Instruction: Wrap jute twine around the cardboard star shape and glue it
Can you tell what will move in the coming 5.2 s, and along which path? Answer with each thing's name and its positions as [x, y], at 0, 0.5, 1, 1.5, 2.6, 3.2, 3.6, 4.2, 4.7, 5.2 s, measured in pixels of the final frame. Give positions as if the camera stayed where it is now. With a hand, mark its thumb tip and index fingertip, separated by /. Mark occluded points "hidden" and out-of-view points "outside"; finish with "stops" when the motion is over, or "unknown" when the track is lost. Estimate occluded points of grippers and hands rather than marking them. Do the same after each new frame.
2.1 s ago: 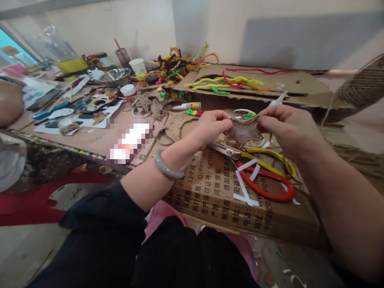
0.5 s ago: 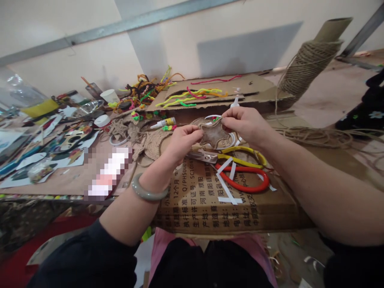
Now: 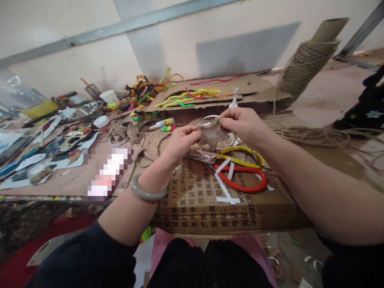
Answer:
twine-edged burlap star: [211, 134] [208, 137] [209, 140] [209, 145] [209, 147] [209, 138] stops
left hand: [203, 133]/[200, 138] [201, 130]/[200, 135] [206, 134]/[203, 136] [208, 136]/[206, 137] [210, 137]/[208, 140] [202, 125]/[201, 130] [200, 130]/[201, 132] stops
right hand: [220, 125]/[218, 125] [219, 128]/[216, 128] [219, 129]/[216, 130] [218, 132]/[215, 133] [215, 135]/[213, 137] [219, 128]/[217, 129] stops

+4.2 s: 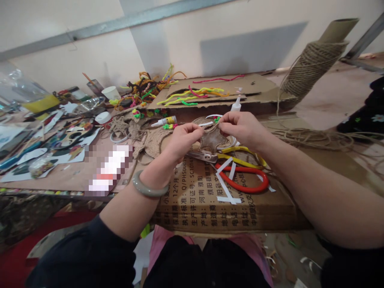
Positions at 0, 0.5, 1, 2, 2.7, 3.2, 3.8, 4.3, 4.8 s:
twine-edged burlap star: [211, 139] [210, 139] [211, 138] [214, 133] [217, 130] [217, 128] stops
left hand: [205, 131]/[203, 134] [204, 130]/[204, 134] [204, 129]/[203, 134] [207, 132]/[207, 136] [212, 138]/[209, 141] [211, 134]/[209, 138] [209, 138]/[208, 140] [214, 135]/[210, 138] [212, 136]/[209, 138]
right hand: [221, 129]/[218, 130] [221, 129]/[219, 129] [221, 127]/[220, 128] [224, 123]/[223, 124] [227, 121]/[225, 122] [227, 119]/[227, 119] stops

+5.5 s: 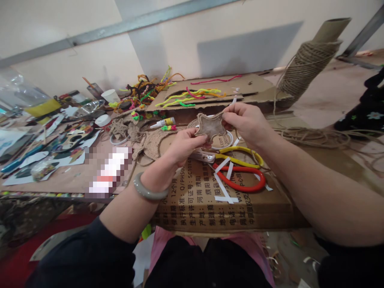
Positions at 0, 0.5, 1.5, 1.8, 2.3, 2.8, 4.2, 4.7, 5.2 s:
twine-edged burlap star: [211, 126] [212, 127] [207, 149] [200, 141] [199, 136] [199, 135] [198, 130] [206, 138] [206, 140]
left hand: [211, 138]/[209, 138] [212, 143]/[211, 143] [210, 139]/[208, 141] [200, 128]/[198, 131] [197, 123]/[195, 126] [197, 123]/[195, 126] [191, 120]/[189, 123] [205, 127]/[202, 129] [207, 129]/[205, 131]
right hand: [223, 118]/[223, 119] [224, 117]/[224, 118] [210, 137]/[210, 140] [216, 114]/[213, 118] [210, 125]/[212, 132] [209, 125]/[212, 134] [203, 138]/[210, 145] [214, 119]/[210, 115] [214, 126]/[210, 128]

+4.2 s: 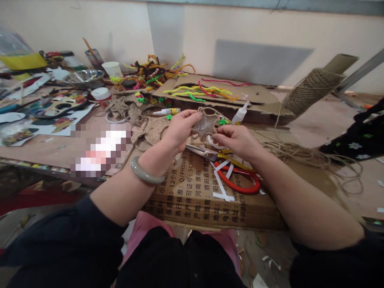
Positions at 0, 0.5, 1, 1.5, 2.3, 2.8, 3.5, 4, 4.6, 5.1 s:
twine-edged burlap star: [207, 126] [213, 135] [213, 137] [213, 137] [212, 135] [216, 140] [217, 144] stops
left hand: [203, 114]/[200, 117] [215, 124]/[212, 125] [217, 126]/[214, 128] [218, 125]/[215, 126] [219, 121]/[212, 123] [223, 128]/[217, 129] [222, 136]/[218, 135] [219, 137]/[218, 137] stops
right hand: [210, 135]/[214, 143] [227, 118]/[222, 113] [225, 124]/[219, 126] [220, 127]/[219, 130] [220, 127]/[212, 129] [221, 126]/[216, 125] [218, 130]/[219, 129] [217, 131]/[218, 132] [220, 135]/[221, 135] [219, 135]/[219, 136]

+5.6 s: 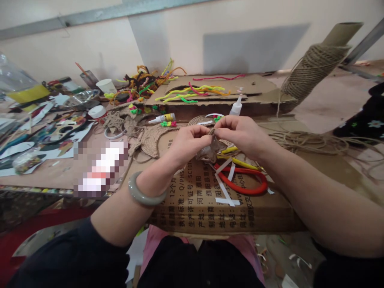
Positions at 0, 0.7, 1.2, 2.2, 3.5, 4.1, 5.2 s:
left hand: [217, 139]/[214, 138] [214, 137]/[213, 138] [214, 138]/[213, 137] [213, 138]/[214, 138] [210, 132]/[207, 136] [209, 133]/[207, 135] [210, 130]/[207, 132]

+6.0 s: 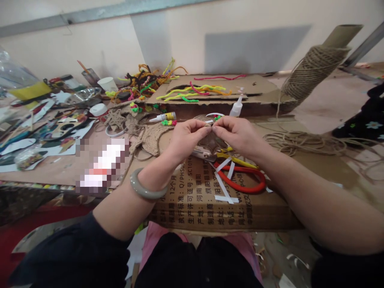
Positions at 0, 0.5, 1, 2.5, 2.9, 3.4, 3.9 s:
left hand: [213, 128]/[210, 130] [209, 122]/[206, 125] [211, 123]/[208, 128] [210, 128]/[210, 129] [210, 119]/[209, 128] [210, 125]/[210, 131] [210, 128]/[209, 133]

